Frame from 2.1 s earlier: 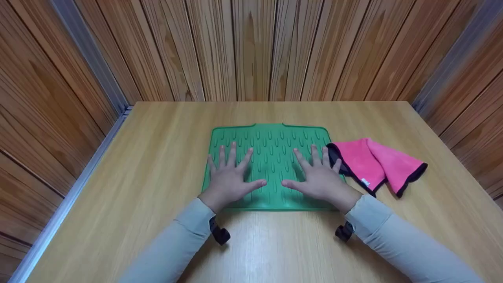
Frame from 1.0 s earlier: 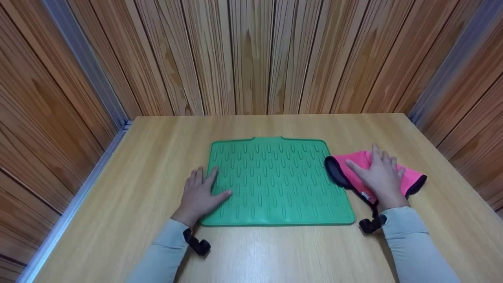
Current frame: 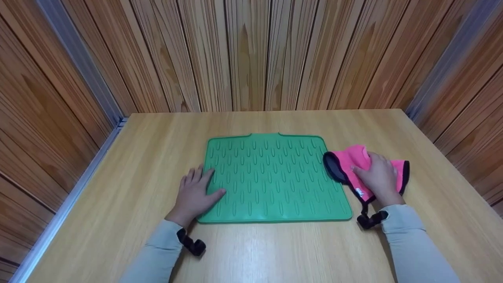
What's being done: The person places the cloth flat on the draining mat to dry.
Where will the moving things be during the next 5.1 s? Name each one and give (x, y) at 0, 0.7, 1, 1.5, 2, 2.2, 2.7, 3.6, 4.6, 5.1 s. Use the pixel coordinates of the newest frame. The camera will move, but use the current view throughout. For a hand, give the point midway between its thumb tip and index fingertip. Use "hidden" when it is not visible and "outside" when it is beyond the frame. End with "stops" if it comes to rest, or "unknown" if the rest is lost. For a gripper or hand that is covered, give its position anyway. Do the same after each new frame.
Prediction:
pink cloth with black trim: (365, 169) (362, 167) (359, 163) (358, 159) (356, 155) (354, 154) (342, 149) (318, 146) (284, 154) (280, 161)
right hand: (365, 160) (369, 156) (372, 150) (373, 143) (369, 140) (368, 138) (354, 134) (328, 131) (294, 139) (286, 147)

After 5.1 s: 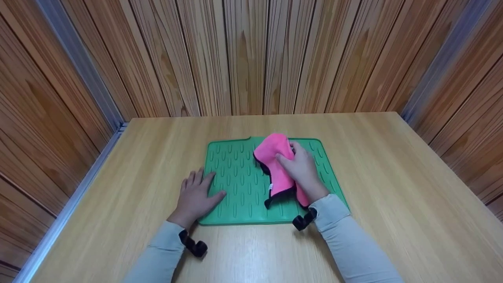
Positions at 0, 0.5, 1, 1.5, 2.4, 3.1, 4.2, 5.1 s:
pink cloth with black trim: (279, 164) (275, 171) (279, 172) (281, 171) (281, 171) (280, 171) (277, 176) (278, 177)
left hand: (222, 183) (223, 182) (223, 182) (237, 187) (273, 194) (273, 193) (231, 191) (240, 170)
right hand: (285, 150) (278, 157) (291, 148) (309, 157) (309, 171) (305, 174) (327, 164) (321, 160)

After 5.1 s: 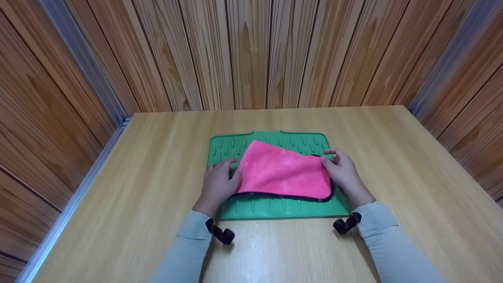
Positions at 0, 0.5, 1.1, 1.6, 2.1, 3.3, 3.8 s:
left hand: (242, 165) (250, 164) (246, 164) (236, 158) (231, 162) (228, 150) (232, 155)
right hand: (326, 155) (321, 154) (324, 153) (331, 148) stops

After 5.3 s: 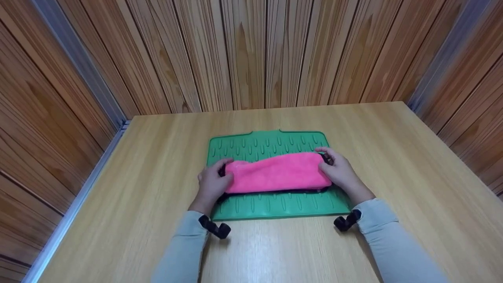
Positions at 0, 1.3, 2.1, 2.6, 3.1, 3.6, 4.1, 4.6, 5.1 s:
pink cloth with black trim: (277, 174) (276, 162) (276, 164) (275, 165) (276, 166) (277, 168) (278, 175) stops
left hand: (237, 167) (235, 154) (238, 153) (236, 169) (237, 171) (239, 174) (237, 196) (242, 176) (237, 164)
right hand: (321, 157) (319, 141) (312, 140) (319, 165) (321, 167) (327, 160) (323, 176) (322, 162) (321, 152)

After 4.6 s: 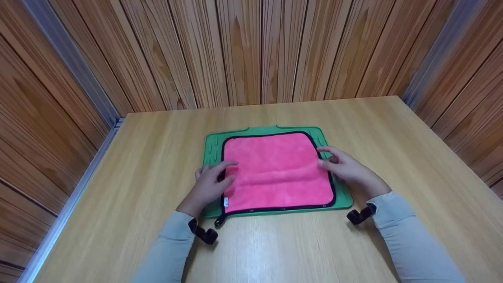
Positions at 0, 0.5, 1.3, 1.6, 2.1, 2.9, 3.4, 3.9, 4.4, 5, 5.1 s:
left hand: (240, 173) (235, 161) (235, 149) (234, 150) (235, 149) (237, 155) (236, 156) stops
right hand: (320, 157) (318, 147) (313, 138) (315, 137) (313, 135) (306, 138) (304, 133) (297, 128) (301, 123) (298, 135) (299, 136)

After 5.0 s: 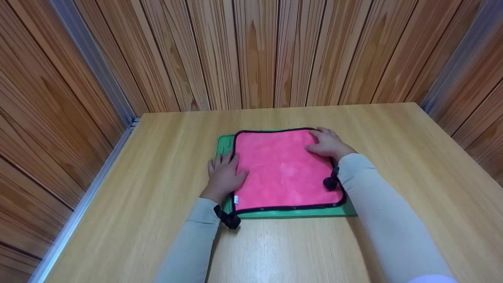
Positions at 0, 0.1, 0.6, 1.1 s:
left hand: (247, 162) (247, 162) (248, 171) (246, 180)
right hand: (311, 139) (312, 141) (322, 162) (330, 182)

